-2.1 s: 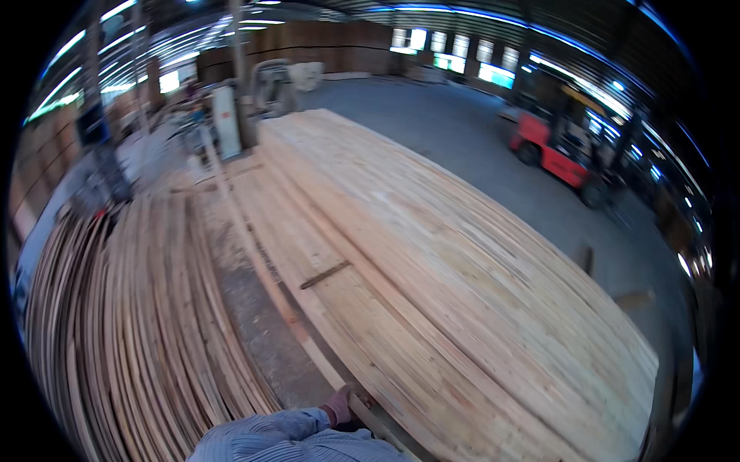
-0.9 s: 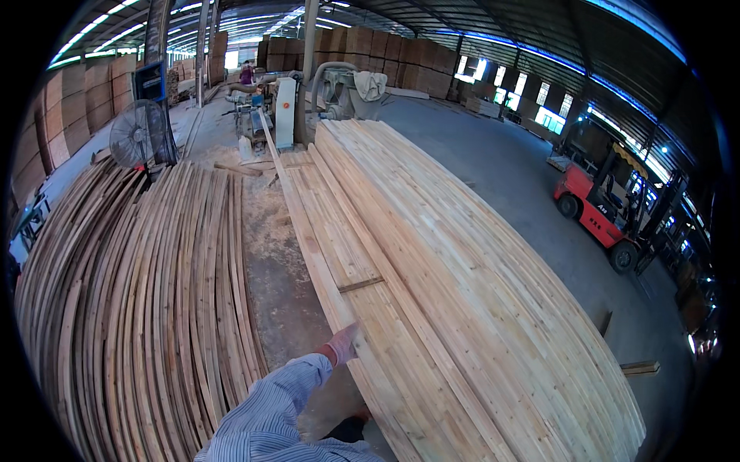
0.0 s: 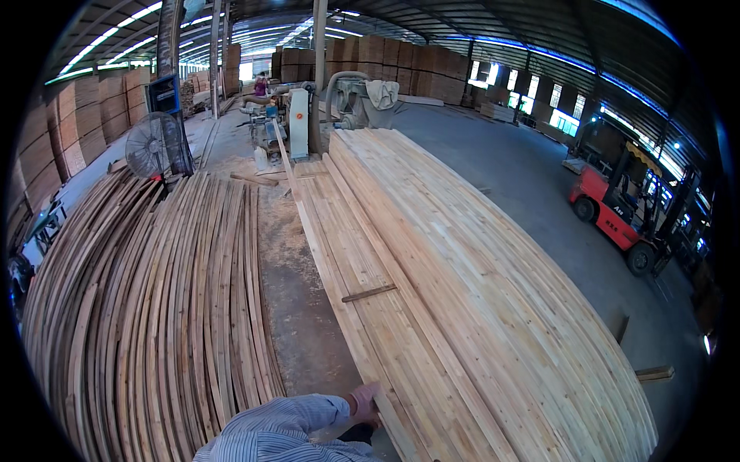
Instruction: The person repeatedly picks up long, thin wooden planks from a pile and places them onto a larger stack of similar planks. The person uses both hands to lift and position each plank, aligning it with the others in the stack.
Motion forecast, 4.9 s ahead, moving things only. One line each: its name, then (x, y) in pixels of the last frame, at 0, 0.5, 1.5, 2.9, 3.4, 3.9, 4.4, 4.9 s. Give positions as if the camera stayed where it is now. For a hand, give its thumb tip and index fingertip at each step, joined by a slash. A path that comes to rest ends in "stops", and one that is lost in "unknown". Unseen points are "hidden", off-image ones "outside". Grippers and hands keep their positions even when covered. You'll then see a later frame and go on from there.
long thin wooden plank: (313, 240) (298, 217) (310, 163) hidden hidden hidden hidden hidden
long thin wooden plank: hidden hidden (441, 346) (446, 403) (431, 405) (440, 399) (419, 398) (371, 383)
left hand: (387, 393)/(394, 395) (369, 368)/(365, 377) (387, 394)/(384, 401) (426, 355)/(426, 360) (413, 382)/(412, 379) (385, 374)/(406, 386) (390, 382)/(402, 392) (379, 411)/(380, 409)
right hand: outside/(436, 460) outside outside (409, 458)/outside outside outside outside outside

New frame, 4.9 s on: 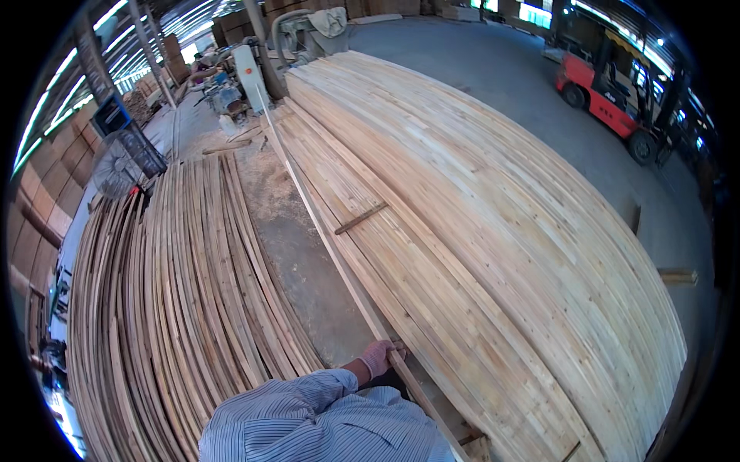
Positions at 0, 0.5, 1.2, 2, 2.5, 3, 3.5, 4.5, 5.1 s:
long thin wooden plank: (370, 320) (321, 277) (311, 255) (299, 224) (308, 200) (278, 154) (293, 156) stops
long thin wooden plank: hidden hidden hidden hidden hidden (463, 271) (463, 271) (480, 314) (402, 302)
left hand: (394, 345)/(394, 342) (336, 286)/(354, 289) (386, 329)/(398, 330) (387, 347)/(398, 348) (391, 323)/(404, 325) (365, 284)/(347, 269) (436, 280)/(432, 297) (440, 301)/(438, 298) (374, 313)/(394, 319)
right hand: outside outside (471, 435)/(481, 428) (478, 423)/(491, 418) (461, 409)/(474, 401) (453, 427)/(461, 424) (431, 434)/(433, 439) (420, 433)/(416, 436) outside

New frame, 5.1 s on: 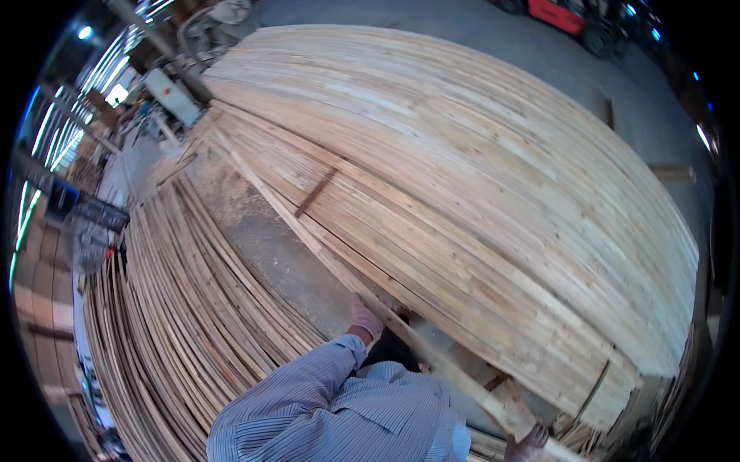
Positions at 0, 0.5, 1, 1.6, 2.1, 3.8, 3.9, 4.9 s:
long thin wooden plank: (360, 290) (326, 306) (281, 302) (251, 272) (236, 272) (217, 237) (215, 233) (196, 194)
left hand: (352, 293)/(375, 293) (340, 305)/(367, 304) (303, 293)/(327, 289) (382, 325)/(395, 322) (346, 309)/(357, 306) (412, 335)/(421, 338) (405, 328)/(414, 329) (311, 289)/(327, 284)
right hand: (515, 433)/(542, 421) (520, 441)/(539, 425) (511, 429)/(524, 417) (450, 377)/(462, 372) (475, 401)/(483, 389) (490, 384)/(499, 380) (482, 384)/(492, 379) (441, 382)/(450, 373)

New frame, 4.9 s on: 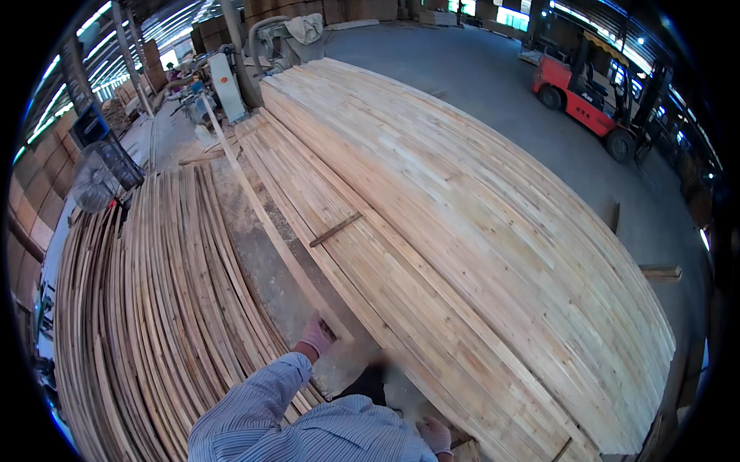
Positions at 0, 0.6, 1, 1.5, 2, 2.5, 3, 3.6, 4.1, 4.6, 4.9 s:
long thin wooden plank: (246, 188) (246, 147) (246, 147) (246, 147) (246, 147) hidden hidden hidden hidden hidden hidden
long thin wooden plank: (399, 245) (399, 245) (399, 245) (442, 283) (414, 303) (437, 340) (433, 350) (416, 351) (346, 336) (296, 296) (272, 286)
left hand: (312, 313)/(327, 313) (390, 320)/(388, 327) (431, 289)/(418, 303) (422, 300)/(419, 305) (398, 333)/(397, 334) (404, 312)/(393, 327) (395, 316)/(391, 323) (358, 323)/(367, 326) (357, 339)/(363, 344) (319, 295)/(327, 302) (311, 284)/(318, 289)
right hand: (415, 423)/(423, 418) (413, 440)/(414, 445) (397, 452)/(396, 456) (401, 450)/(399, 454) (418, 452)/(418, 456) outside (381, 461)/outside outside/(488, 456) outside outside outside

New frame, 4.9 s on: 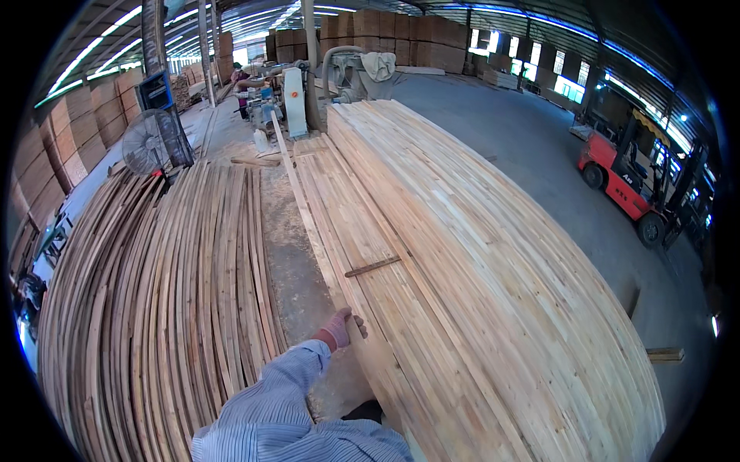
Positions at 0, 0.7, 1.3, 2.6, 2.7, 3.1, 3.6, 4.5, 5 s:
long thin wooden plank: (339, 298) (336, 285) (325, 297) (321, 296) (322, 296) (320, 289) (322, 280) (322, 254) (311, 231)
left hand: (349, 309)/(355, 315) (382, 405)/(390, 412) (383, 403)/(391, 408) (374, 396)/(380, 402) (379, 400)/(383, 405) (377, 398)/(381, 403) (373, 384)/(384, 395) (370, 338)/(378, 346) (366, 325)/(377, 333)
right hand: outside (404, 459)/(408, 452) outside outside outside outside outside outside outside

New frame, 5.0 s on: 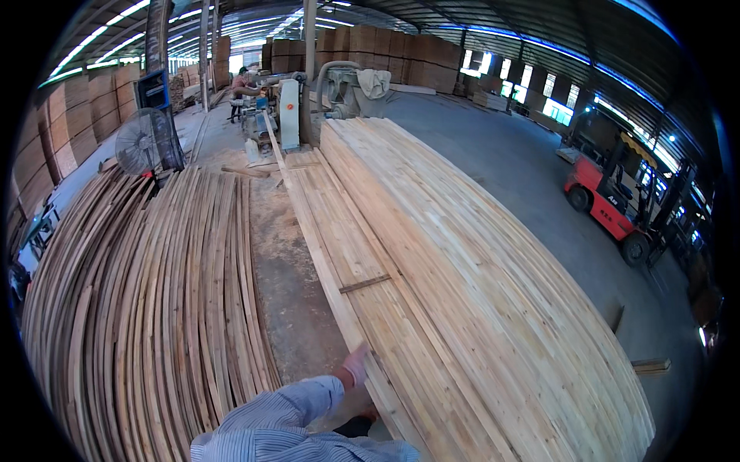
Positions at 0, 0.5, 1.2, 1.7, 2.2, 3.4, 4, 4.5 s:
long thin wooden plank: (316, 248) (322, 240) (323, 225) hidden hidden hidden hidden hidden
long thin wooden plank: hidden hidden hidden hidden (506, 427) (490, 409) (466, 435) outside
left hand: (366, 343)/(377, 350) (399, 410)/(404, 420) (362, 364)/(372, 369) (386, 366)/(376, 358) (412, 368)/(405, 366) (446, 386)/(459, 379) (421, 397)/(422, 391) (393, 427)/(394, 422)
right hand: outside outside (426, 460)/(428, 459) outside outside outside outside outside

